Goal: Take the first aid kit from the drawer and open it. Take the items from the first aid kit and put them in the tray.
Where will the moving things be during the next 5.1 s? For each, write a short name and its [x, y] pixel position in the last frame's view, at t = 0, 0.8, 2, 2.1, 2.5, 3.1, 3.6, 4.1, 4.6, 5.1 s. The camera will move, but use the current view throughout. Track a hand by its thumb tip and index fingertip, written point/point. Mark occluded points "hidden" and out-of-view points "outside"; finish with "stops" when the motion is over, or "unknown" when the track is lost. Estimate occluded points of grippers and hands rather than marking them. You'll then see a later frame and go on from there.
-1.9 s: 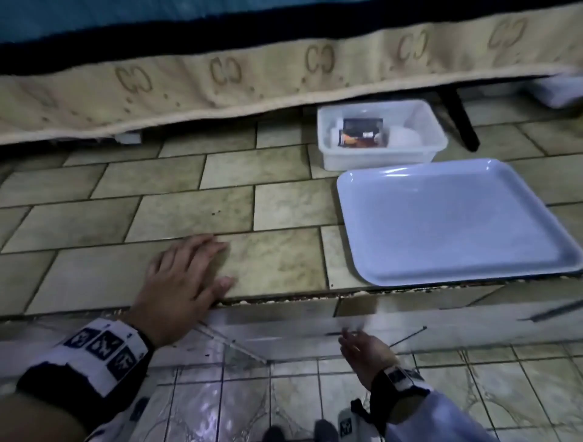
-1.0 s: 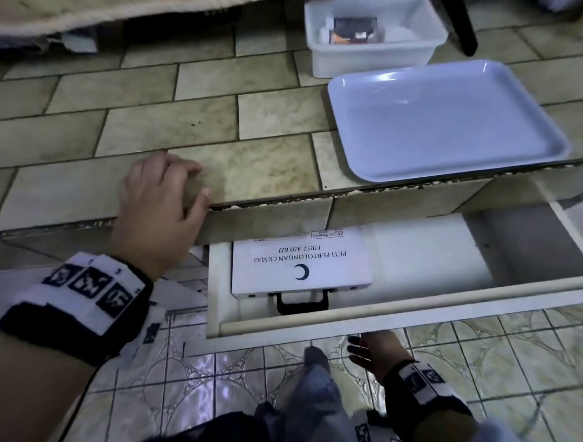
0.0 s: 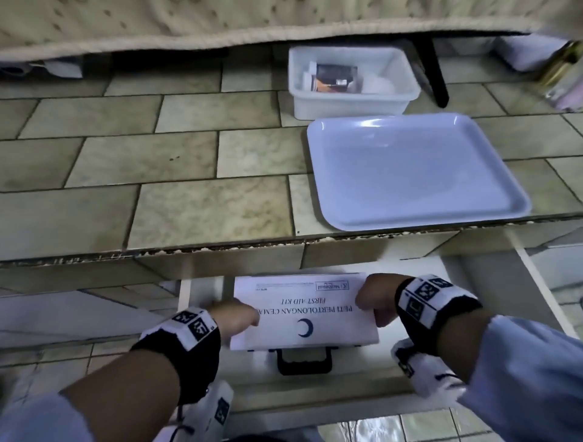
white wooden drawer: [373, 337] [373, 337] [357, 339] [358, 324] [365, 292] hidden hidden hidden hidden hidden
white first aid kit case: [305, 313] [171, 342] [155, 139] [155, 139] [155, 139] [157, 134] [176, 88] [168, 73] [166, 39] [172, 31]
left hand: [262, 325]/[253, 324] outside outside/[219, 396] [201, 437]/[212, 374] [169, 279]/[164, 276] [62, 158]/[89, 182] [105, 108]/[113, 117] [70, 93]/[71, 93] outside outside
right hand: [367, 308]/[367, 316] [312, 316]/[329, 313] [369, 424]/[379, 394] [365, 406]/[377, 380] [290, 284]/[312, 292] [237, 129]/[227, 154] [246, 91]/[238, 108] [252, 61]/[249, 71] outside [294, 84]/[313, 81]

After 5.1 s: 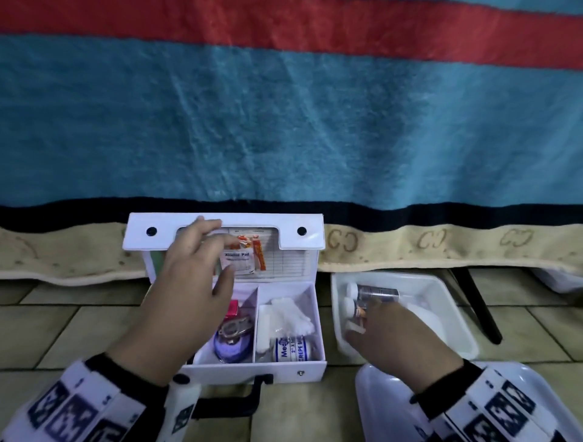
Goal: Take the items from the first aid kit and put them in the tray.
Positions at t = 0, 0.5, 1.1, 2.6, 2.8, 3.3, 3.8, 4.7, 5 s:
white first aid kit case: [232, 310] [223, 302] stops
clear plastic cover: [387, 301] [388, 307] [440, 270] hidden hidden hidden hidden hidden hidden
white gauze roll: [263, 330] [316, 339] [370, 347] hidden hidden hidden [355, 338] stops
blue medical tape roll: [233, 343] [233, 343] [233, 343] [233, 343] [233, 343] [233, 343] [233, 343] [233, 343] [219, 343]
left hand: [229, 267]/[239, 245] [318, 317]/[323, 318] [348, 361]/[358, 351] [349, 338]/[372, 338] [348, 339]/[371, 343] [384, 355]/[374, 341] [256, 335]/[249, 321] [193, 354]/[163, 288] [198, 357]/[146, 290]
right hand: [341, 330]/[359, 318] [334, 342]/[356, 314] [475, 268]/[426, 272] [467, 358]/[476, 364] [453, 361]/[458, 354] [467, 351]/[478, 357] outside/[374, 405] [262, 351]/[249, 344] [227, 333]/[233, 338]

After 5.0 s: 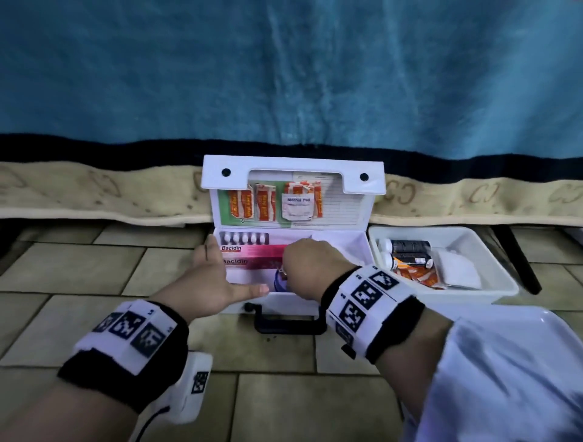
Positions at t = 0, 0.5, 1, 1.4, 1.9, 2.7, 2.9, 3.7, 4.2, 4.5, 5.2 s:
blue medical tape roll: [281, 280] [279, 276] [447, 322] [436, 336] stops
small brown box: [304, 266] [304, 266] [304, 266] [304, 266] [300, 262] [478, 355] [478, 350] stops
black and orange tube: [244, 288] [244, 288] [244, 288] [244, 288] [244, 288] [244, 288] [244, 288] [257, 279] [543, 316] [534, 343] hidden
left hand: [270, 287]/[212, 232] [270, 289]/[221, 233] [266, 287]/[224, 233] [269, 290]/[221, 238] [269, 290]/[223, 233] [272, 290]/[223, 236] [265, 298]/[219, 233] [249, 306]/[210, 231] [258, 300]/[218, 248] [265, 298]/[213, 269] [274, 300]/[238, 246]
right hand: [291, 269]/[298, 274] [285, 275]/[292, 278] [451, 338]/[459, 329] [386, 288]/[395, 277] [304, 262]/[300, 263] [503, 373]/[484, 364] [403, 290]/[390, 282] [274, 275]/[289, 271] [567, 335]/[581, 318] [542, 384]/[566, 367] [291, 262]/[278, 259]

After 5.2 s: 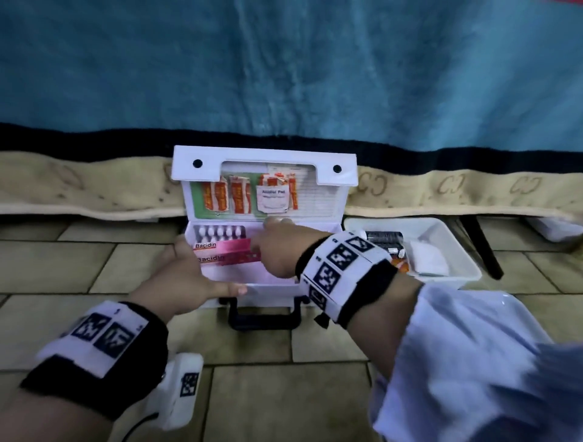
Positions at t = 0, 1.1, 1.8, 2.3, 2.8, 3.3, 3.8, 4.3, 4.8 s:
pink Bacidin box: [232, 252] [452, 380] [429, 346] stops
blister pack of white pills: [220, 233] [220, 233] [220, 233] [215, 242] [289, 214] [520, 324] [502, 316] [488, 320] [488, 320]
left hand: [249, 292]/[213, 239] [233, 290]/[197, 249] [246, 294]/[213, 237] [246, 284]/[215, 237] [250, 299]/[212, 239] [275, 288]/[286, 291] stops
right hand: [266, 254]/[254, 252] [498, 411]/[520, 424] [351, 265]/[333, 253] [239, 271]/[241, 256] [306, 241]/[301, 236] [520, 341]/[527, 359] [505, 344]/[528, 356] [489, 294]/[510, 305] [330, 274]/[321, 269]

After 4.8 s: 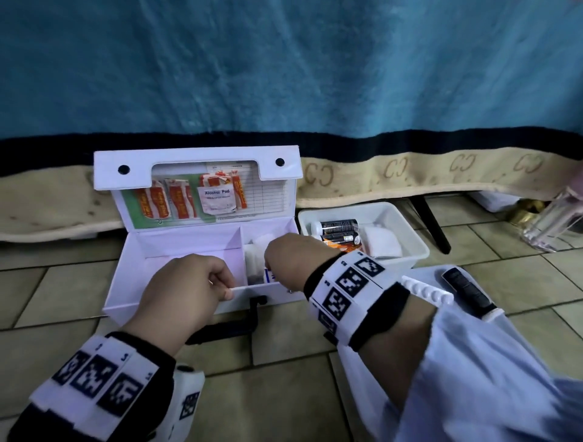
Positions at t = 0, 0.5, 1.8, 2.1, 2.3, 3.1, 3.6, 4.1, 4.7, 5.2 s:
wrapped crepe bandage roll: [271, 275] [279, 270] hidden hidden hidden [372, 354] stops
white cotton wool wad: [261, 248] [261, 248] [261, 248] [270, 246] [270, 241] [459, 305] hidden hidden [458, 325] hidden
small white gauze roll: [252, 262] [252, 262] [252, 262] [252, 262] [252, 262] [252, 262] [259, 274] [319, 209] [413, 293] [410, 295]
right hand: [285, 270]/[277, 266] [293, 250]/[279, 255] [293, 253]/[285, 255] [262, 273]/[289, 274] [265, 268]/[297, 279] [432, 339]/[464, 344] [265, 255]/[251, 258] [321, 229]/[316, 227] [409, 294]/[418, 289] [242, 275]/[271, 269]

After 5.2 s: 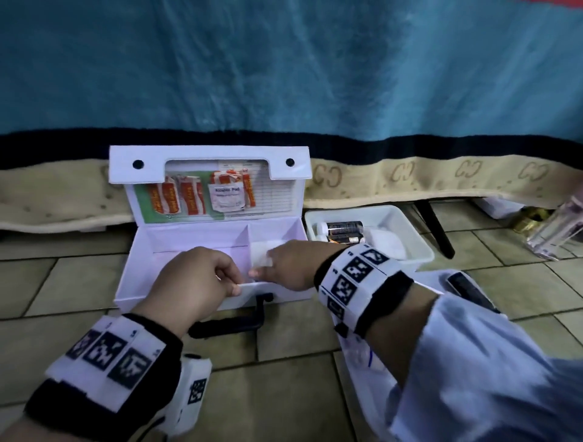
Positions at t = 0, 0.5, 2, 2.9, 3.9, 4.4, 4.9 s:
white first aid kit case: [214, 228] [214, 228] [214, 228] [229, 226] [224, 232] stops
white square gauze pad: [264, 255] [364, 225] hidden hidden hidden [466, 290] [466, 290]
bunch of orange plasters: [183, 196] [183, 196] [183, 196] [183, 196] [430, 298] [420, 299] [434, 307]
white alcohol pad sachets: [227, 196] [227, 196] [227, 196] [227, 202] [461, 281] [498, 358] [458, 370]
left hand: [243, 289]/[244, 286] [240, 292]/[241, 290] [233, 283]/[239, 289] [224, 275]/[244, 274] [450, 306]/[455, 291] [429, 301]/[436, 301] [443, 310]/[463, 302]
right hand: [249, 272]/[277, 267] [377, 254]/[364, 253] [273, 191]/[253, 162] [235, 187]/[227, 160] [465, 291]/[454, 291] [511, 361]/[518, 365] [479, 366]/[486, 391]

